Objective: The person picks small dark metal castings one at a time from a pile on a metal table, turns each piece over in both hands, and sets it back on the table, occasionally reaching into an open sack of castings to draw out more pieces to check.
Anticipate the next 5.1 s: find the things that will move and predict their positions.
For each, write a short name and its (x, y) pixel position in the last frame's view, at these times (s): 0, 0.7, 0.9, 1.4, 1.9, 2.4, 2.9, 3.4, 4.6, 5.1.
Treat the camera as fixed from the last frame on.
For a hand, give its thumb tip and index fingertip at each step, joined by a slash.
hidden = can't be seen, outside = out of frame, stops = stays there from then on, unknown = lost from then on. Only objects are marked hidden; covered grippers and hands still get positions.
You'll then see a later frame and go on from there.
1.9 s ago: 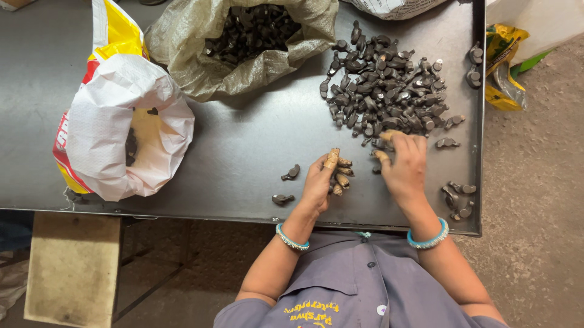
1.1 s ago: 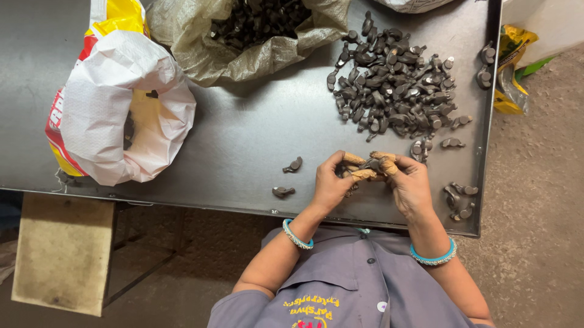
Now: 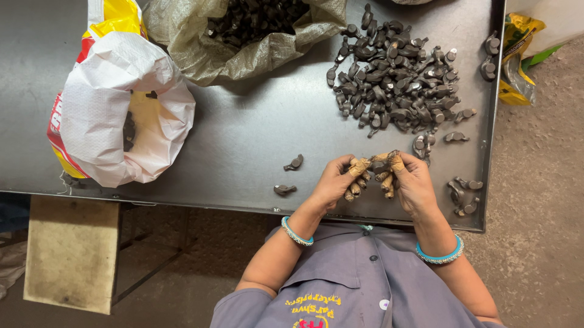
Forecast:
handful of dark metal castings: (350, 178) (362, 186) (344, 176) (342, 172) (351, 175) (355, 177) (353, 175) (354, 179) outside (331, 179)
small dark metal casting: hidden hidden (392, 161) (385, 160) (384, 165) (384, 168) (385, 167) (382, 169) hidden hidden
small dark metal casting: hidden hidden hidden hidden hidden hidden hidden hidden (383, 187) (372, 170)
left hand: (363, 164)/(364, 172) (362, 157)/(374, 174) (348, 148)/(356, 163) (363, 169)/(362, 163) (371, 170)/(366, 172) (369, 169)/(370, 173) (374, 174)/(370, 175) (365, 165)/(369, 175) outside (345, 170)/(353, 172)
right hand: (396, 156)/(381, 159) (389, 165)/(387, 170) (402, 163)/(408, 151) (389, 162)/(389, 150) (393, 166)/(390, 155) (397, 164)/(390, 155) (399, 168)/(393, 155) (394, 166)/(386, 157) (385, 187)/(382, 176) (384, 175)/(393, 157)

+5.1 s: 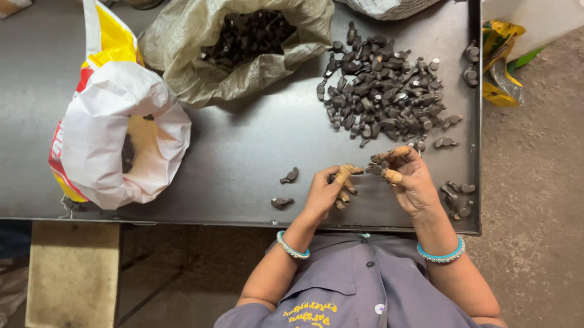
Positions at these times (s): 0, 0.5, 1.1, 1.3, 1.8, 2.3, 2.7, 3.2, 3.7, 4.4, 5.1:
handful of dark metal castings: (335, 180) (344, 185) (350, 197) (349, 190) (282, 82) hidden hidden hidden hidden hidden hidden
small dark metal casting: (376, 169) (369, 174) (372, 177) (368, 178) hidden hidden hidden hidden hidden hidden hidden
cluster of dark metal castings: hidden hidden hidden (355, 116) (355, 116) (355, 112) (359, 143) (365, 144) stops
left hand: (349, 170)/(357, 172) (359, 179)/(358, 183) (355, 171)/(364, 188) (350, 162)/(360, 179) (243, 56)/(276, 57) (348, 126)/(341, 82) (351, 161)/(346, 126) (370, 181)/(367, 163) (365, 172)/(362, 176) (359, 166)/(362, 168) (342, 163)/(339, 146)
right hand: (389, 173)/(397, 154) (381, 178)/(381, 166) (383, 176)/(376, 170) (377, 172)/(374, 167) (377, 119)/(374, 102) (365, 121)/(365, 111) (389, 153)/(386, 144) (393, 176)/(395, 163) (391, 169)/(382, 170) (382, 176)/(378, 179) (371, 182)/(371, 170)

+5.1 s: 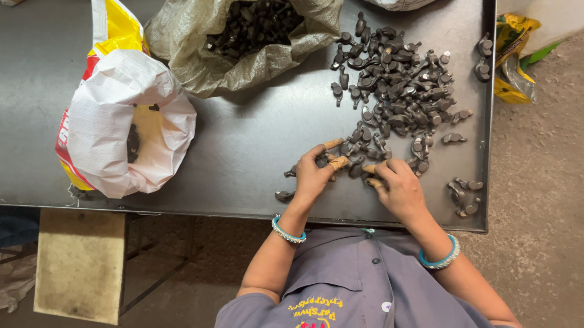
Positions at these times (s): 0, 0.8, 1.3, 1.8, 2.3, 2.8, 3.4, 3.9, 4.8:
small dark metal casting: (369, 177) (380, 166) (398, 169) (397, 171) hidden hidden hidden hidden hidden
small dark metal casting: hidden hidden hidden hidden (373, 155) (377, 161) (374, 168) stops
handful of dark metal castings: (323, 161) (329, 160) (339, 164) (335, 166) (344, 179) (343, 181) (354, 184) stops
left hand: (344, 161)/(341, 143) (345, 161)/(339, 141) (356, 164)/(349, 143) (356, 163)/(354, 158) (349, 157)/(360, 164) (359, 171)/(362, 164) (362, 169)/(368, 171) (361, 166)/(369, 178) (359, 163)/(368, 172)
right hand: (374, 181)/(374, 169) (381, 173)/(394, 158) (402, 168)/(397, 164) (402, 174)/(401, 163) (377, 148)/(377, 135) (395, 159)/(404, 148) (391, 166)/(390, 156) (395, 160)/(389, 160) (383, 176)/(381, 161)

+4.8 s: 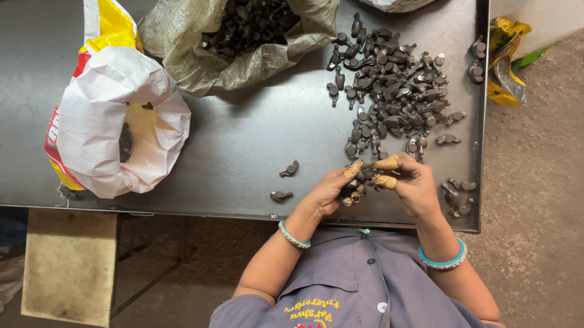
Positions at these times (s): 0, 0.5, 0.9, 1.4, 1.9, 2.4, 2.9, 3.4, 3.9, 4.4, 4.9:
handful of dark metal castings: (351, 188) (351, 187) (345, 186) (335, 180) (338, 178) (338, 178) (340, 180) (344, 183) (345, 182) (318, 163) (323, 166)
small dark metal casting: hidden hidden hidden (404, 169) (385, 162) (371, 165) (365, 163) (365, 165) (363, 170) hidden hidden
small dark metal casting: hidden hidden hidden hidden hidden hidden hidden hidden hidden (362, 164) (354, 180)
left hand: (356, 165)/(365, 175) (355, 165)/(367, 168) (359, 173)/(365, 173) (349, 184)/(350, 180) (356, 177)/(356, 172) (353, 163)/(358, 164) (354, 165)/(351, 165) (351, 160)/(360, 169) (347, 154)/(359, 170) (319, 140)/(325, 146) (324, 147)/(329, 148)
right hand: (380, 179)/(379, 164) (378, 183)/(375, 163) (396, 197)/(389, 179) (392, 174)/(402, 157) (388, 171)/(392, 151) (379, 177)/(385, 163) (378, 178)/(380, 159) (381, 165)/(376, 156) (379, 169)/(373, 163) (368, 172)/(364, 156) (361, 189)/(351, 171)

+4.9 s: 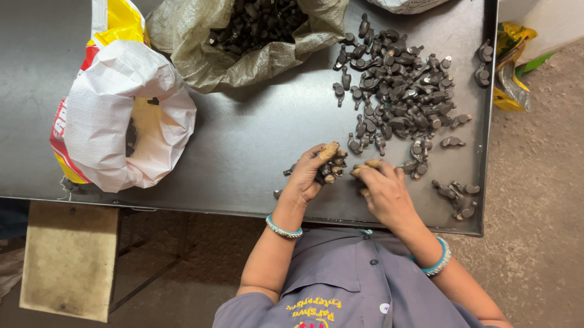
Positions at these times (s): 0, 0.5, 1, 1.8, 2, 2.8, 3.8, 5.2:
handful of dark metal castings: (328, 168) (338, 178) (349, 189) (347, 184) (344, 172) (326, 140) hidden hidden
small dark metal casting: (360, 181) (377, 166) (379, 169) (373, 173) (361, 170) hidden hidden hidden
small dark metal casting: hidden hidden hidden hidden hidden (385, 165) (381, 171) (340, 168)
left hand: (330, 149)/(335, 149) (351, 160)/(356, 162) (363, 173)/(366, 177) (350, 153)/(362, 171) (339, 144)/(356, 156) (352, 137)/(350, 123) (364, 170)/(365, 169) (351, 155)/(337, 113)
right hand: (367, 191)/(357, 172) (393, 165)/(396, 154) (394, 167)/(391, 156) (384, 172)/(378, 167) (377, 177)/(373, 161) (400, 171)/(406, 159) (397, 165)/(390, 168) (379, 183)/(380, 155)

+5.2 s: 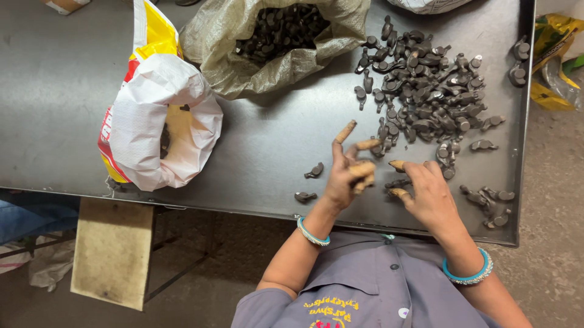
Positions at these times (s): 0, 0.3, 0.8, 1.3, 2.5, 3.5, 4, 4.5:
small dark metal casting: (354, 178) (348, 164) (351, 170) (173, 145) hidden hidden hidden hidden
small dark metal casting: (397, 184) (397, 184) (397, 184) (402, 184) (394, 166) hidden hidden hidden
left hand: (365, 165)/(351, 122) (342, 139)/(368, 122) (334, 135)/(377, 129) (146, 149)/(153, 125) (378, 159)/(378, 160) (342, 141)/(341, 138) (338, 146)/(331, 141) (306, 180)/(301, 173)
right hand: (397, 194)/(398, 164) (394, 195)/(395, 167) (395, 196)/(400, 168) (406, 196)/(408, 170) (410, 162)/(402, 160) (329, 23)/outside (310, 22)/(320, 5) (283, 61)/(279, 56)

